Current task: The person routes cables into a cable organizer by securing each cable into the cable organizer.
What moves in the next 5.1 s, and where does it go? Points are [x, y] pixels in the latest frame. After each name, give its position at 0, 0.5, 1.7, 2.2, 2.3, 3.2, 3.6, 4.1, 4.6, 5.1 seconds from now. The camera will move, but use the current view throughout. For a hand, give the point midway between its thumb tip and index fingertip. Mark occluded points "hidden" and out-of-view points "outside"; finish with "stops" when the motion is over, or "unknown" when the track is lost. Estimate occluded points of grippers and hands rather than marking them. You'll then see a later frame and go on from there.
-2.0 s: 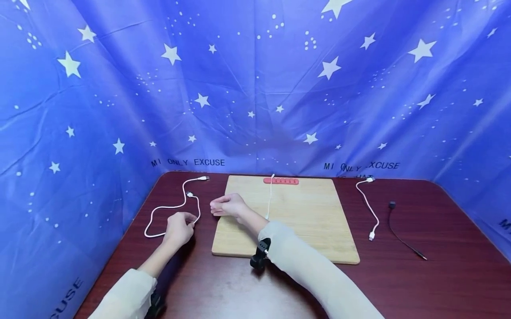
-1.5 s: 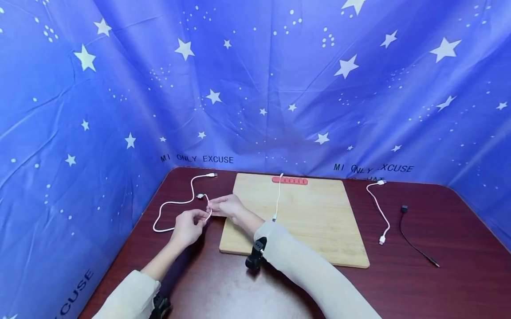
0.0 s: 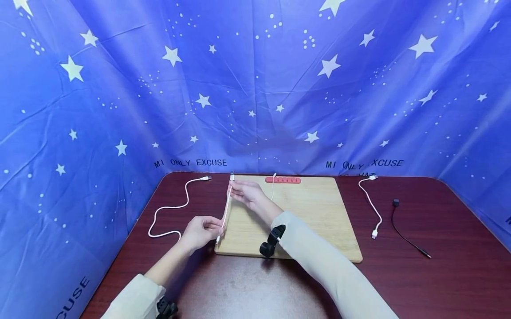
short white USB cable: [226, 208] [233, 211] [243, 212] [251, 212] [252, 212] [266, 209] [271, 207] [274, 205] [275, 204] [279, 198]
left hand: [226, 230] [235, 237] [245, 236] [251, 236] [252, 236] [265, 231] [272, 228] [277, 226] [278, 223] [282, 219]
right hand: [233, 184] [235, 188] [246, 186] [255, 187] [256, 187] [273, 186] [276, 183] [281, 183] [283, 181] [286, 175]

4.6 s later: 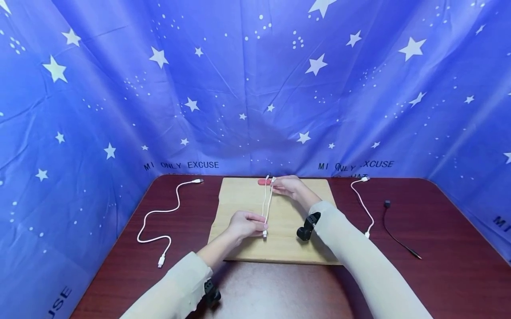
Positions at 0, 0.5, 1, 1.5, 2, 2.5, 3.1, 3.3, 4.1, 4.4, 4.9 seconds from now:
short white USB cable: [268, 206] [272, 201] [270, 197] [269, 194] [270, 194] [270, 195] [271, 195] [270, 196] stops
left hand: [271, 226] [275, 222] [273, 216] [272, 211] [272, 211] [273, 214] [273, 215] [274, 215] [269, 220] [275, 217] [294, 217]
right hand: [276, 183] [279, 177] [278, 175] [276, 172] [275, 173] [274, 176] [274, 176] [274, 174] [289, 181] [302, 189] [326, 197]

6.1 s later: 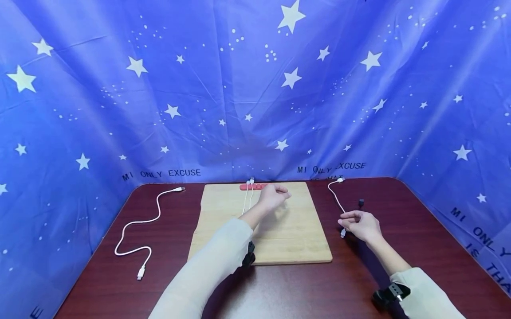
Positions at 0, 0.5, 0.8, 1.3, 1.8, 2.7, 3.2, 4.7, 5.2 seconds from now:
wavy white USB cable: [341, 206] [342, 207] [340, 204] [339, 205] [335, 207] [333, 202] [332, 198] [309, 213] [300, 214]
left hand: [294, 194] [303, 184] [317, 180] [323, 180] [334, 191] [325, 165] [318, 159] [293, 168] [282, 172]
right hand: [345, 220] [348, 216] [345, 204] [343, 206] [340, 207] [342, 215] [341, 210] [318, 227] [308, 229]

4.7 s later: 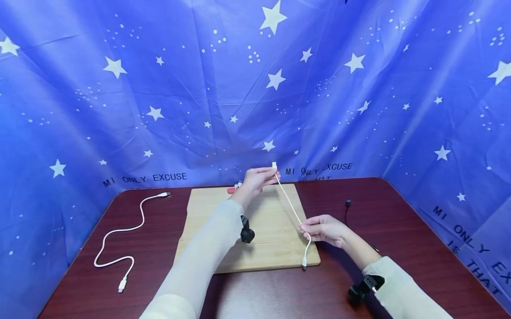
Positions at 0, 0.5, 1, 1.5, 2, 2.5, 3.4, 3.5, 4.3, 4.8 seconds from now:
wavy white USB cable: [296, 215] [287, 216] [271, 217] [257, 220] [250, 218] stops
left hand: [280, 170] [270, 174] [257, 175] [249, 176] [246, 176] [245, 177] [247, 177] [248, 178] stops
right hand: [305, 229] [295, 232] [281, 233] [265, 233] [258, 230] [257, 229] [256, 226] stops

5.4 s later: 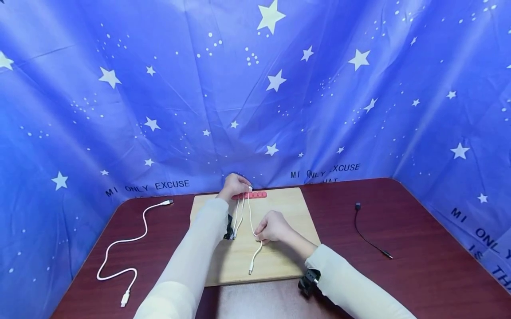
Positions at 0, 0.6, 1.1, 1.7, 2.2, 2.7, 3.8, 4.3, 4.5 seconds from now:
wavy white USB cable: [252, 227] [254, 231] [255, 234] [251, 237] stops
left hand: [254, 188] [252, 188] [252, 186] [260, 197] [276, 204] [301, 215] [315, 220] [323, 217] [327, 217]
right hand: [259, 239] [262, 238] [267, 237] [299, 231] [329, 222] [350, 212] [366, 211] [359, 209] [355, 208]

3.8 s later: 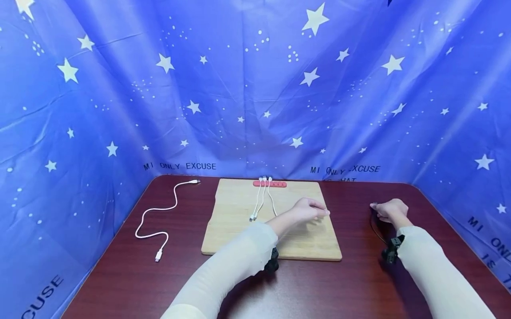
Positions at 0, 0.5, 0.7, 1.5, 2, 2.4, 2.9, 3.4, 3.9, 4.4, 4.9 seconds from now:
black adapter cable: [375, 231] [373, 227] [370, 226] [361, 222] [358, 222] [356, 222] [357, 223] [358, 225] [352, 227] [347, 231] [343, 232]
left hand: [333, 212] [341, 210] [345, 211] [357, 209] [364, 216] [366, 221] [364, 228] [363, 235] [355, 243] [348, 247] [343, 245]
right hand: [382, 211] [375, 208] [371, 207] [357, 198] [354, 191] [358, 189] [359, 190] [357, 191] [355, 193] [351, 197] [345, 197]

